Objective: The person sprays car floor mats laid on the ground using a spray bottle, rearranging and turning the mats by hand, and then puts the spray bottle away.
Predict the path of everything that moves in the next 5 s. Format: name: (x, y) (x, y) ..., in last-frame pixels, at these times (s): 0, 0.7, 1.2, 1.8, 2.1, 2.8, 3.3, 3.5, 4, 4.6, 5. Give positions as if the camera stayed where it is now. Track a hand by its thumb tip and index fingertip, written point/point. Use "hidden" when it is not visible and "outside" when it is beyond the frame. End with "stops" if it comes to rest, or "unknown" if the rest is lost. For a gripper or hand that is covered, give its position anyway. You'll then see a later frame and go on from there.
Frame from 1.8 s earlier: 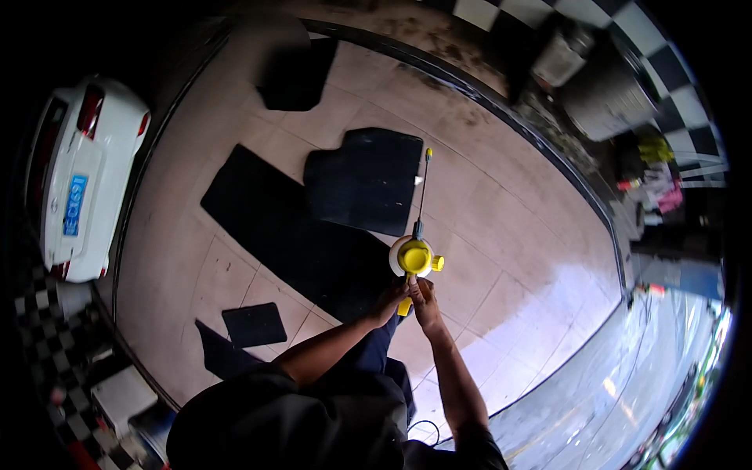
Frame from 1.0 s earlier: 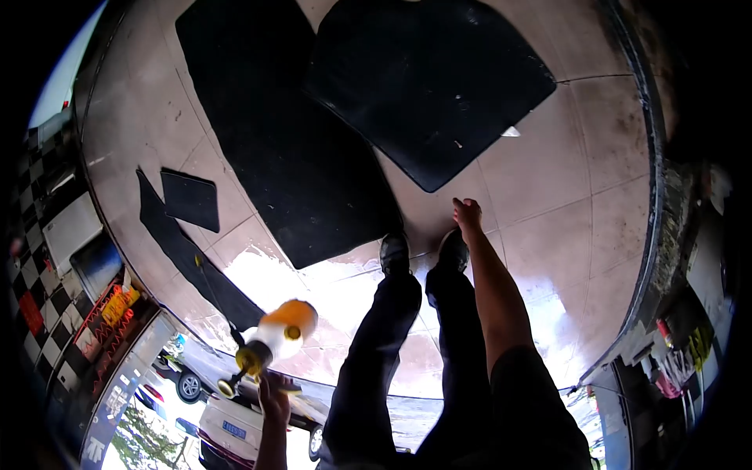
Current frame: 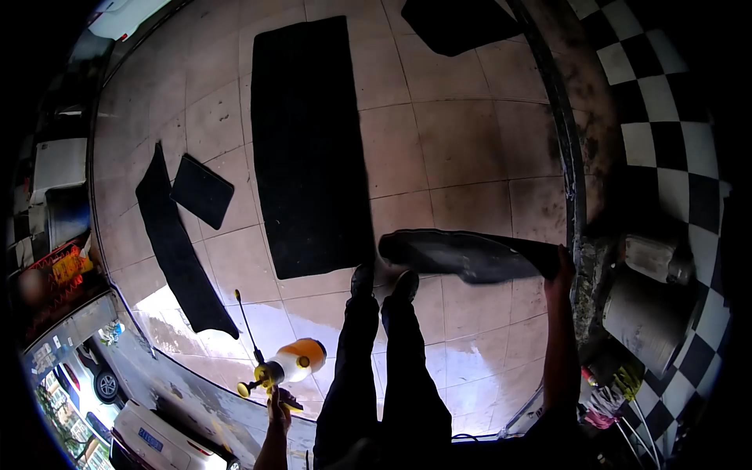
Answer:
white pump spray bottle with yellow top: (289, 364) (321, 317) (439, 296) (464, 323) (463, 332) (460, 362) (472, 344) (474, 340) (470, 344) (490, 315) (508, 282)
black notched car floor mat: (470, 255) (469, 177) stops
left hand: (274, 388)/(283, 395) (334, 347)/(323, 336) (445, 336)/(438, 324) (369, 339)/(360, 333) (467, 333)/(459, 314) (525, 327)/(529, 310) (531, 323)/(537, 286) (532, 323)/(539, 292) (517, 331)/(523, 303) (344, 327)/(337, 317) (317, 341)/(314, 338)
right hand: (562, 245)/(557, 244) (394, 295)/(397, 282) (429, 319)/(456, 306) (469, 323)/(475, 319) (461, 346)/(467, 331) (459, 379)/(467, 362) (465, 350)/(475, 342) (475, 340)/(482, 334) (467, 347)/(477, 338) (505, 310)/(498, 316) (529, 270)/(521, 277)

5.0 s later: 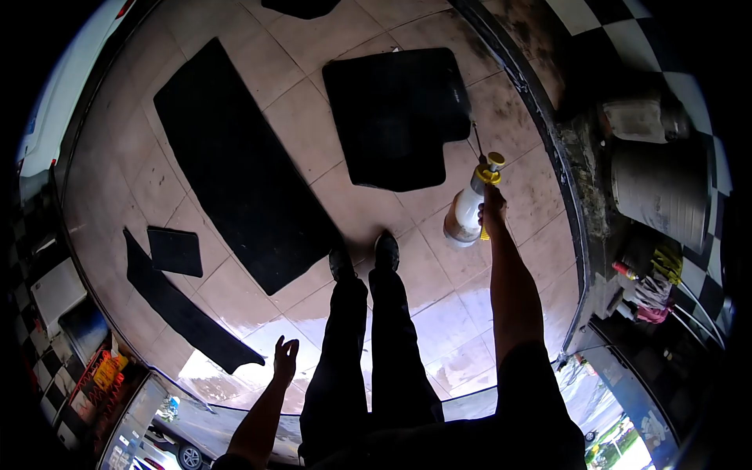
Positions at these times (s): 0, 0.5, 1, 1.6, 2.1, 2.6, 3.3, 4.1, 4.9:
white pump spray bottle with yellow top: (469, 208) (422, 180) (423, 205) (432, 251) (466, 260) (433, 228) (481, 292) (435, 341) (252, 367)
left hand: (296, 345)/(296, 343) (295, 365)/(287, 360) (301, 370)/(295, 365) (302, 372)/(295, 366) (304, 373)/(296, 367) (275, 371)/(267, 364) (289, 438)/(283, 435) (298, 457)/(298, 454) (168, 417)/(169, 412)
right hand: (487, 184)/(483, 196) (428, 160)/(429, 167) (432, 181)/(432, 193) (430, 240)/(435, 240) (476, 239)/(474, 247) (439, 206)/(440, 213) (493, 261)/(488, 273) (457, 318)/(452, 326) (235, 352)/(252, 355)

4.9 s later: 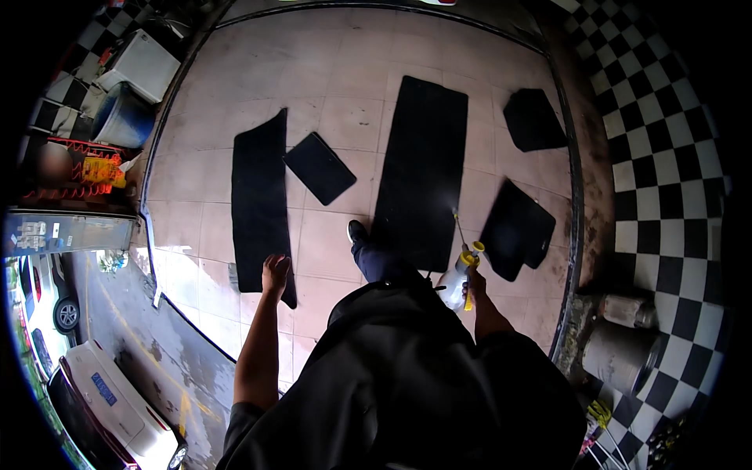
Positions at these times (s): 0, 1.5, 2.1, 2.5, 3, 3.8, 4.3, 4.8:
white pump spray bottle with yellow top: (458, 280) (376, 98) (335, 1) hidden hidden outside outside outside
left hand: (286, 261)/(281, 259) (230, 109)/(230, 115) (227, 70)/(229, 75) (210, 62)/(211, 65) (193, 44)/(193, 47) outside (168, 29)/(168, 32) (193, 12)/(192, 11)
right hand: (473, 263)/(465, 274) (360, 99)/(362, 106) (335, 5)/(340, 5) unknown

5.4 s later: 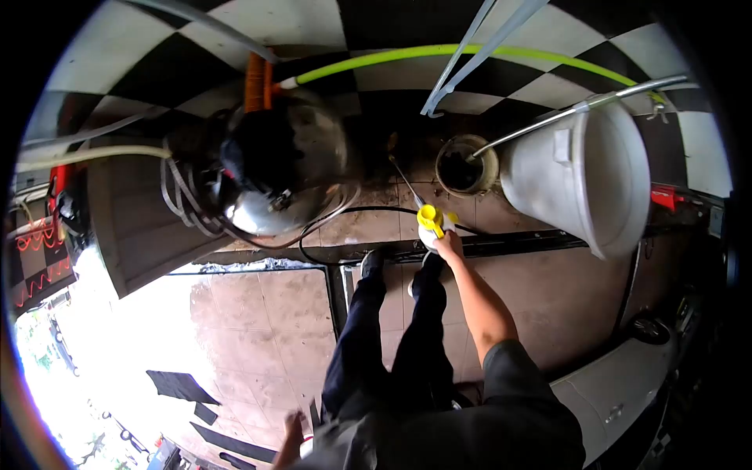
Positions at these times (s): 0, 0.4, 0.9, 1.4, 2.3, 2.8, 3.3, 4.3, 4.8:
white pump spray bottle with yellow top: (432, 227) (406, 173) stops
left hand: (300, 411)/(302, 412) (337, 429)/(338, 432) (309, 346)/(306, 348) (393, 297)/(390, 288) (626, 281)/(621, 280) (656, 278)/(651, 278) (685, 259)/(682, 257) (638, 354)/(636, 351) (584, 386)/(587, 385)
right hand: (434, 242)/(443, 234) (408, 189)/(415, 184) (483, 350)/(484, 349) (481, 406)/(479, 405) (563, 394)/(561, 394) (591, 372)/(589, 371) (624, 362)/(621, 361) (596, 314)/(594, 311) (578, 311)/(577, 311)

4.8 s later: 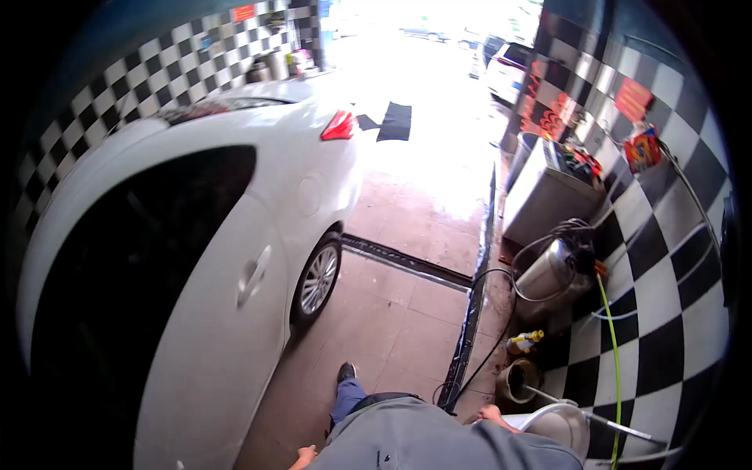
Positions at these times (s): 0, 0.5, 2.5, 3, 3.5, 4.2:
left hand: (315, 441)/(316, 447) (358, 239)/(356, 244) (451, 150)/(446, 155) unknown
right hand: (477, 409)/(477, 409) (454, 383)/(454, 383) (634, 118)/(637, 119) unknown

